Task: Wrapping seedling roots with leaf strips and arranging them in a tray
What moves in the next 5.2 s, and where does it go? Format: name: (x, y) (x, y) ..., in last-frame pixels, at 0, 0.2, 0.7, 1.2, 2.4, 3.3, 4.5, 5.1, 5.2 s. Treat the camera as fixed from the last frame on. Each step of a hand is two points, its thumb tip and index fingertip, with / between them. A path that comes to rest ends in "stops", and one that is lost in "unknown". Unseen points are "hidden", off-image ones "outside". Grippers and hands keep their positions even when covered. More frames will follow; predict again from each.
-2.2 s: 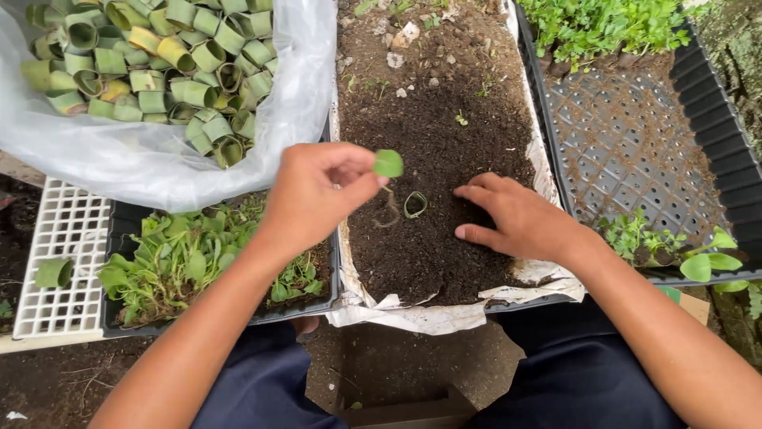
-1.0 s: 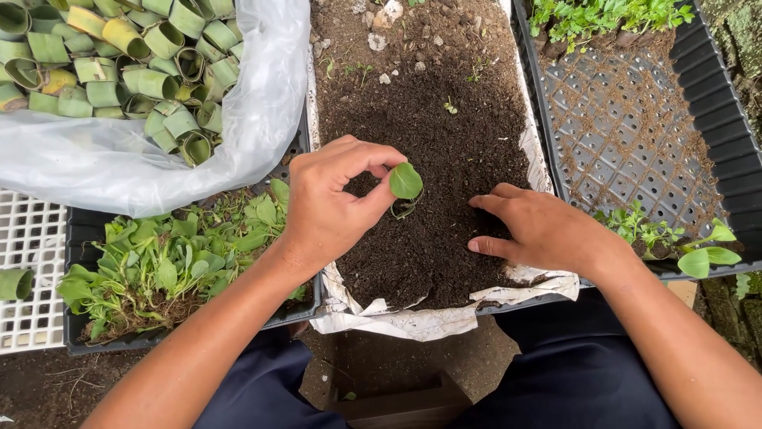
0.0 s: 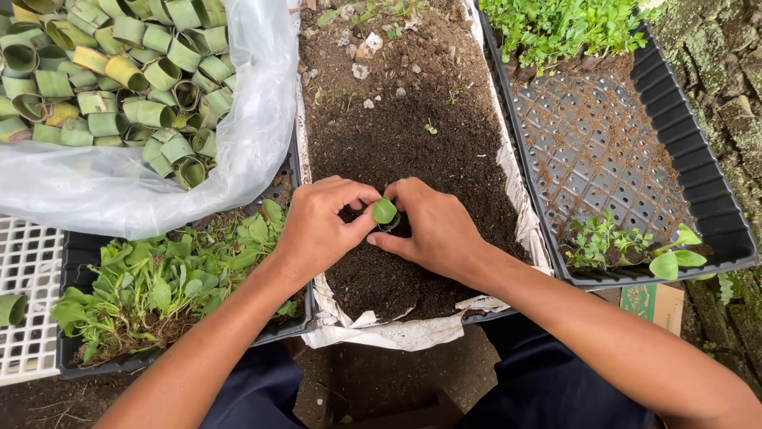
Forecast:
round-leaf seedling: (383, 212) (387, 207) (381, 202) (388, 198) (391, 204) (390, 194) (387, 193) (389, 187) (382, 195)
right hand: (377, 237)/(390, 195) (387, 230)/(387, 206) (395, 223)/(369, 163) (394, 224)/(369, 166) (407, 233)/(406, 219) (409, 233)/(399, 227) (427, 226)/(402, 212) (428, 211)/(411, 196) (426, 222)/(420, 197)

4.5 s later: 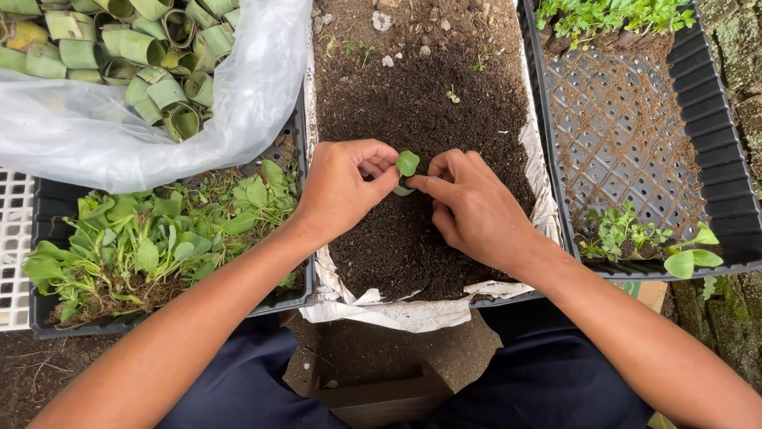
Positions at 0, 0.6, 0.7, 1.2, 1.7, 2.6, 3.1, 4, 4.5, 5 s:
round-leaf seedling: (406, 164) (408, 159) (399, 167) (394, 157) (392, 156) (397, 161) (397, 157) (362, 123) (378, 127) (417, 153)
rolled leaf-strip ring: (405, 188) (405, 188) (405, 188) (405, 188) (405, 188) (405, 188) (396, 196) (365, 165) (379, 162) (406, 187)
left hand: (400, 169)/(403, 164) (400, 174)/(407, 168) (401, 169)/(408, 164) (392, 170)/(397, 162) (393, 170)/(395, 162) (395, 172)/(396, 166) (395, 175)/(395, 168) (372, 151)/(363, 129) (391, 190)/(393, 156) (412, 211)/(418, 175)
right hand: (443, 204)/(418, 187) (448, 188)/(431, 170) (444, 200)/(438, 172) (418, 231)/(410, 227) (426, 192)/(407, 166) (438, 225)/(396, 182) (398, 209)/(392, 175) (444, 178)/(441, 142) (418, 230)/(410, 225) (432, 187)/(416, 176)

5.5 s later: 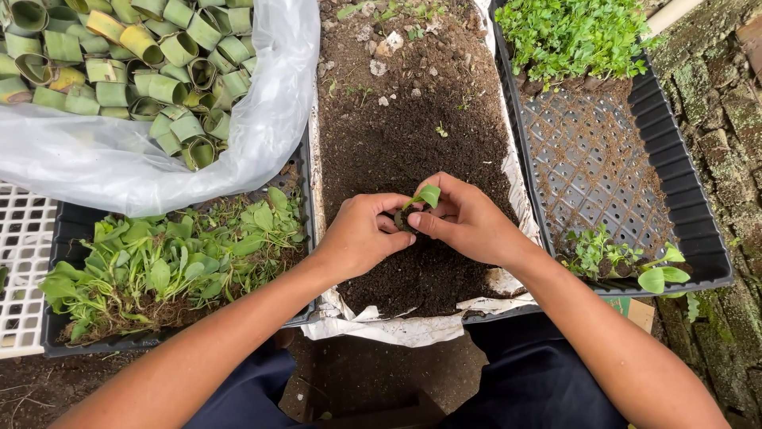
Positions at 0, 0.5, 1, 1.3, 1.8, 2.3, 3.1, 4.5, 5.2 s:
round-leaf seedling: (425, 197) (429, 202) (425, 198) (429, 217) (425, 215) (431, 219) (422, 211) (407, 214) (691, 232)
rolled leaf-strip ring: (405, 219) (408, 223) (408, 222) (409, 225) (409, 226) (409, 225) (408, 220) (410, 228) (685, 247)
left hand: (412, 241)/(420, 209) (410, 242)/(422, 210) (410, 245)/(421, 210) (413, 245)/(426, 215) (410, 246)/(422, 212) (411, 248)/(424, 212) (414, 224)/(417, 204) (407, 226)/(399, 186) (408, 229)/(406, 204)
right hand: (413, 220)/(415, 206) (413, 216)/(414, 204) (411, 227)/(409, 204) (409, 225)/(404, 202) (417, 214)/(408, 201) (414, 226)/(408, 201) (409, 215)/(396, 198) (415, 236)/(415, 219) (673, 260)/(692, 254)

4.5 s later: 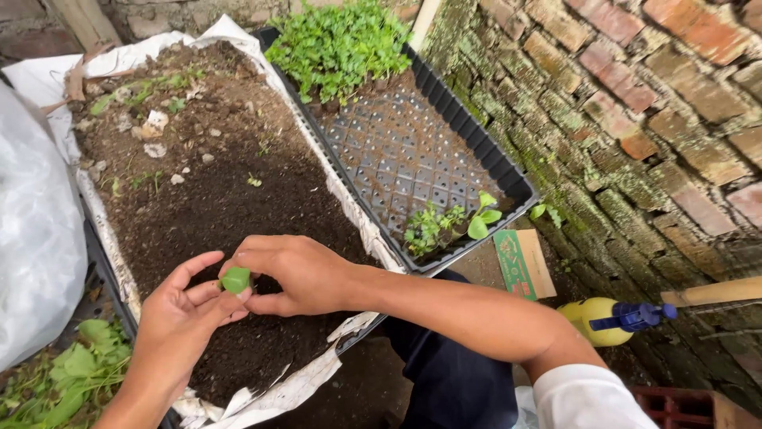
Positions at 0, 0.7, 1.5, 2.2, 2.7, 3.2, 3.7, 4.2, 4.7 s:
round-leaf seedling: (236, 280) (492, 176) (466, 203) (466, 203) (466, 203) (466, 203) (466, 203) hidden hidden
rolled leaf-strip ring: (242, 293) (495, 189) hidden hidden hidden hidden hidden hidden hidden
rolled leaf-strip ring: hidden hidden hidden hidden hidden outside (238, 309) (233, 314) (227, 309)
left hand: (242, 291)/(224, 254) (245, 294)/(240, 268) (270, 290)/(274, 272) (179, 286)/(170, 250) outside outside (214, 303)/(218, 305) (199, 300)/(203, 318) outside
right hand: (245, 301)/(237, 285) (495, 202)/(504, 191) (282, 263)/(281, 254) (267, 245)/(252, 240) (269, 276)/(253, 264) (269, 256)/(258, 241) (246, 304)/(234, 292) (240, 321)/(227, 305) (265, 279)/(288, 282)

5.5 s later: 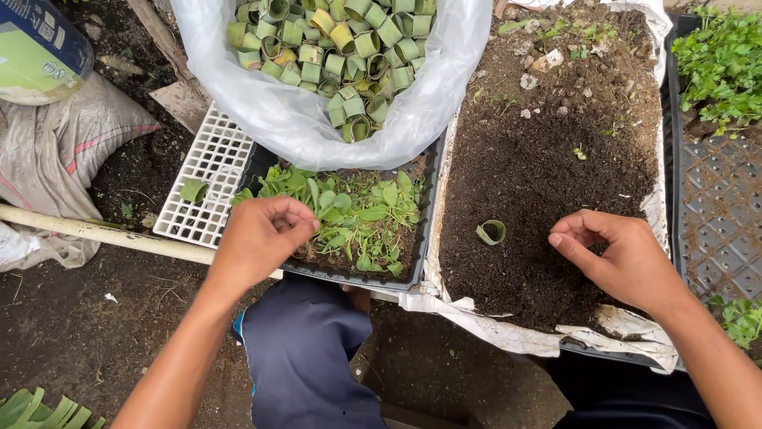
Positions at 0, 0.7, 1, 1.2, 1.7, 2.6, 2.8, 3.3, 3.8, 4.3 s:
narrow-leaf seedling: hidden hidden hidden hidden hidden (298, 184) (286, 176) (363, 175) (533, 243) (541, 203)
left hand: (315, 226)/(318, 230) (228, 200)/(235, 196) (232, 202)/(233, 199) (232, 189)/(236, 176) (296, 168)/(288, 166) (297, 191)/(302, 183) (276, 179)/(279, 177) (367, 163)/(372, 156) (529, 247)/(547, 206) (546, 243)/(549, 201)
right hand: (556, 242)/(554, 241) (563, 246)/(557, 244) (564, 246)/(558, 244) (560, 248)/(553, 244) (555, 253)/(547, 245) (556, 256)/(547, 246) (558, 254)/(549, 245) (558, 239)/(551, 229) (543, 244)/(541, 233) (541, 225)/(531, 221)

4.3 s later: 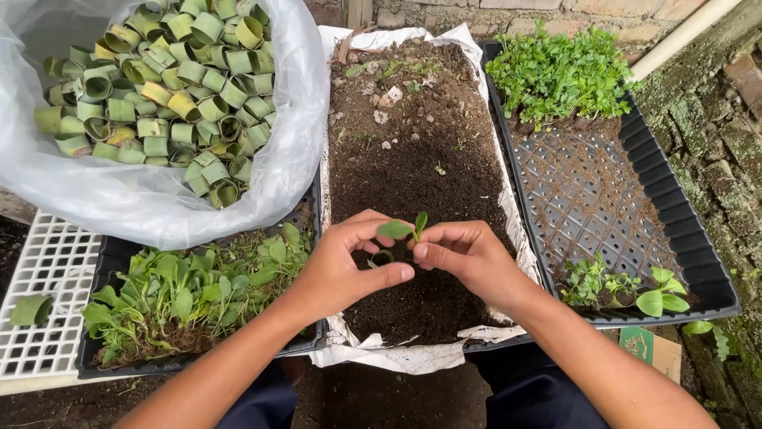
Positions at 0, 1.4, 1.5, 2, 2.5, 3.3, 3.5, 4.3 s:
narrow-leaf seedling: (408, 230) (377, 239) (377, 241) (383, 237) (382, 235) (373, 230) (374, 231) (381, 230)
left hand: (414, 271)/(411, 228) (369, 252)/(369, 260) (369, 253)/(367, 262) (375, 249)/(370, 262) (373, 247)/(370, 260) (366, 243)/(365, 255) (368, 244)/(368, 250) (377, 243)/(382, 237)
right hand: (414, 250)/(406, 249) (423, 262)/(416, 240) (424, 263)/(418, 240) (424, 262)/(424, 232) (417, 278)/(407, 270) (411, 265)/(391, 249) (404, 276)/(385, 264) (422, 265)/(419, 243)

